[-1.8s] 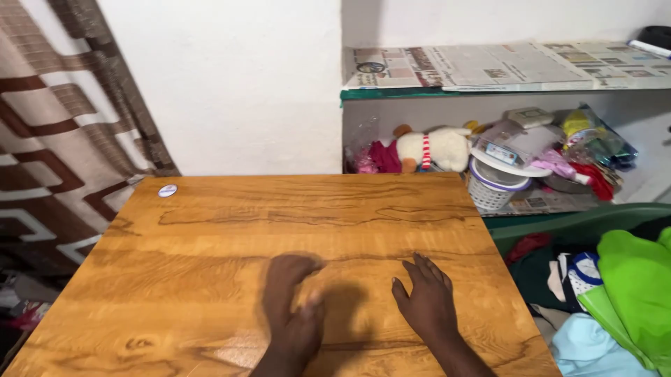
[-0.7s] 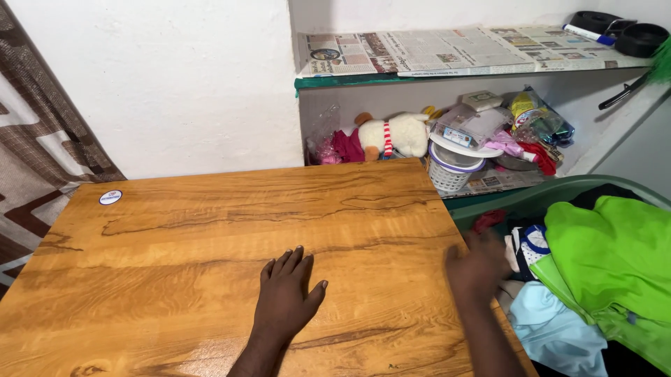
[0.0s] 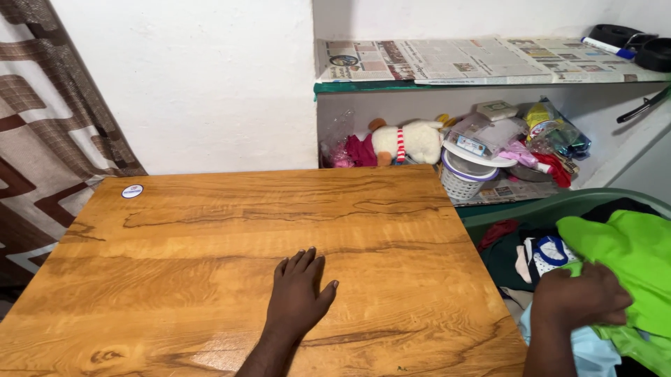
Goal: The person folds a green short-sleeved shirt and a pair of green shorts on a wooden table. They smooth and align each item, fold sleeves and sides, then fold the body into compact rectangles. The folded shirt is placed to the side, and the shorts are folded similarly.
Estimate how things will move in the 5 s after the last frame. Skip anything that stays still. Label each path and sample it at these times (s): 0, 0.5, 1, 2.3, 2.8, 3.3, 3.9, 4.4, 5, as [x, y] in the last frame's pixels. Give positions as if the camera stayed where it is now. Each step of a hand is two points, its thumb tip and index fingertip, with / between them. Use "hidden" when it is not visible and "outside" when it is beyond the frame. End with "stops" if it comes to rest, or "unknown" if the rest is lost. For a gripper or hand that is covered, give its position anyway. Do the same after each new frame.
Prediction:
green short-sleeved shirt: [627, 257] [349, 175] [259, 302] [252, 272] [188, 240] [277, 289] [297, 296] [243, 278] [240, 292]
left hand: [334, 285]/[320, 257] [315, 279]/[308, 254] [224, 255]/[240, 248] [250, 259]/[252, 237] [254, 292]/[269, 260] [222, 249]/[205, 235] [209, 260]/[207, 237] [223, 249]/[218, 229] [262, 257]/[249, 239]
right hand: [565, 283]/[577, 276] [468, 165]/[481, 110] [388, 305]/[390, 280] [282, 283]/[275, 264] [397, 191]/[377, 179] [397, 260]/[401, 246] [374, 329]/[371, 294] [356, 254]/[363, 233] [288, 375]/[282, 370]

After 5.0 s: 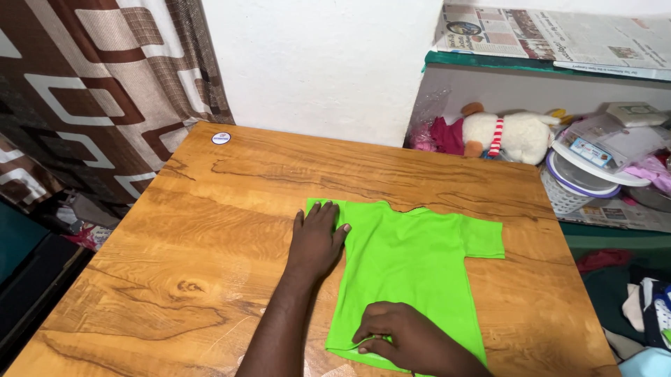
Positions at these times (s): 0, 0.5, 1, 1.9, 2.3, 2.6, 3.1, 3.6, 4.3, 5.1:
green short-sleeved shirt: [404, 281] [398, 285] [390, 266] [387, 263] [389, 270] [392, 272] [389, 271] [391, 273] [390, 274] [398, 286]
left hand: [345, 227]/[333, 206] [324, 213]/[323, 196] [348, 229]/[335, 198] [307, 309]/[311, 297] [312, 337]/[320, 328] [365, 354]/[373, 343] [371, 348]/[369, 333] [378, 359]/[376, 346] [385, 333]/[372, 305] [346, 257]/[331, 224]
right hand: [365, 351]/[359, 344] outside [430, 244]/[449, 213] [477, 332]/[471, 314] [467, 352]/[459, 333] [412, 363]/[415, 347] [399, 363]/[403, 340] [395, 351]/[397, 341] [412, 323]/[417, 298] [413, 325]/[455, 285]

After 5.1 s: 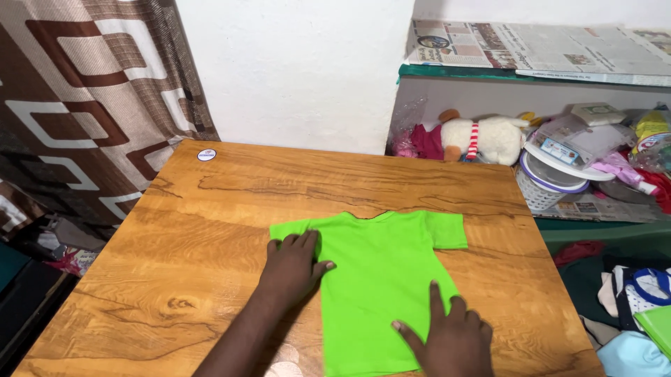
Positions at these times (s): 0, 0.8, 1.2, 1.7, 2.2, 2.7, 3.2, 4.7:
green short-sleeved shirt: [383, 288] [391, 287] [396, 291] [395, 281] [385, 276] [385, 269] [383, 276] [391, 269]
left hand: [331, 264]/[314, 232] [361, 277]/[334, 235] [363, 257]/[357, 231] [356, 250]/[330, 217] [370, 277]/[342, 241] [338, 254]/[338, 247] [294, 234]/[317, 238] [330, 276]/[321, 247]
right hand: [399, 325]/[437, 283] [367, 288]/[393, 242] [366, 269]/[370, 238] [424, 252]/[444, 222] [384, 290]/[399, 250] [393, 329]/[390, 310] outside [354, 288]/[352, 268]

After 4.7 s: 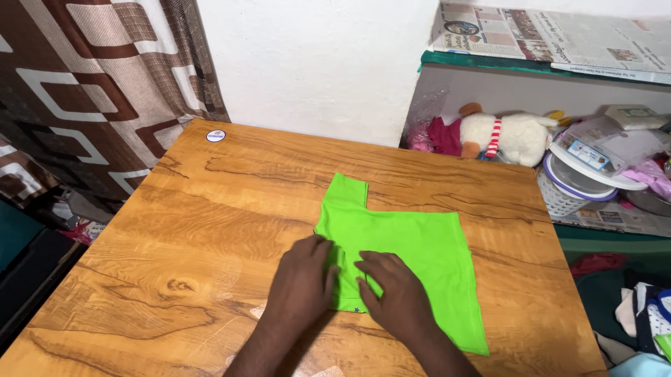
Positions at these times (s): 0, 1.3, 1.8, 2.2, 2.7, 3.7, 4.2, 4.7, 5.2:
green short-sleeved shirt: [398, 267] [381, 262] [396, 266] [396, 266] [394, 269] [390, 268] [388, 269] [391, 270] [388, 277]
left hand: [335, 269]/[328, 237] [365, 271]/[342, 227] [366, 274]/[340, 247] [367, 271]/[343, 239] [336, 249]/[328, 220] [343, 253]/[329, 220] [315, 261]/[332, 235] [318, 229]/[324, 218] [314, 231]/[318, 227]
right hand: [359, 283]/[358, 263] [352, 194]/[353, 180] [336, 223]/[334, 207] [342, 232]/[338, 221] [348, 244]/[338, 223] [365, 249]/[388, 226] [444, 222]/[447, 203] [444, 217]/[450, 210] [449, 251]/[451, 240]

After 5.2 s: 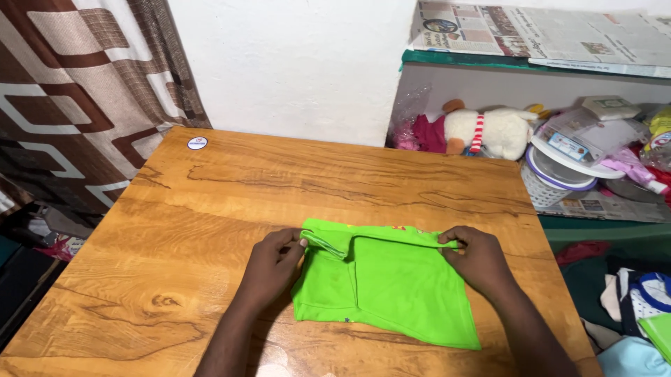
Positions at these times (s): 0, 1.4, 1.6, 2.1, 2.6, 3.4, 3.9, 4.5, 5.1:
green short-sleeved shirt: [382, 281] [377, 279] [385, 276] [380, 267] [381, 266] [379, 271] [376, 280] [376, 271] [376, 271]
left hand: [304, 239]/[307, 235] [390, 270]/[384, 233] [364, 257]/[338, 224] [330, 268]/[329, 252] [310, 281]/[317, 255] [306, 239]/[313, 243] [321, 277]/[312, 293] [316, 284]/[313, 288] [313, 264]/[330, 262]
right hand: [440, 250]/[441, 239] [399, 267]/[396, 239] [429, 256]/[429, 236] [444, 287]/[443, 271] [451, 337]/[454, 324] [339, 274]/[355, 249] [363, 353]/[348, 334] [382, 294]/[388, 284] [458, 341]/[454, 324]

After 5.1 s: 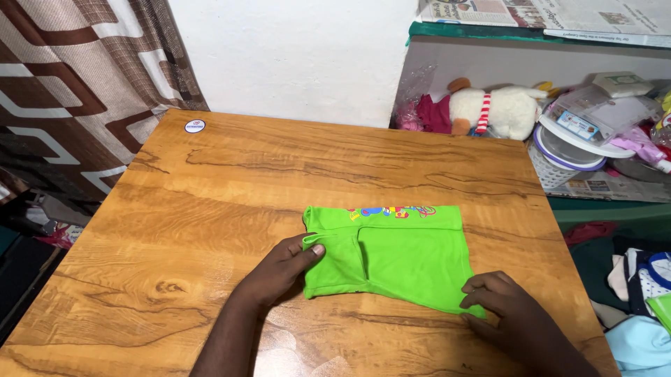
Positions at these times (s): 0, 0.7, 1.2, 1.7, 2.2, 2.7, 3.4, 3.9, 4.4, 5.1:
green short-sleeved shirt: [386, 254] [386, 244] [390, 245] [395, 247] [393, 248] [396, 248] [395, 243] [389, 242] [395, 244] [400, 246]
left hand: [321, 247]/[338, 245] [321, 214]/[304, 197] [324, 258]/[332, 216] [330, 256]/[321, 218] [381, 280]/[343, 216] [414, 282]/[370, 213] [360, 237]/[347, 206] [356, 242]/[347, 208] [358, 242]/[344, 206] [366, 234]/[348, 202]
right hand: [469, 323]/[465, 306] [460, 264]/[465, 244] [462, 263]/[468, 234] [464, 266]/[470, 242] [464, 267]/[470, 244] [468, 268]/[474, 247] [404, 253]/[411, 224] [388, 247]/[407, 212] [437, 242]/[460, 211] [450, 239]/[464, 216]

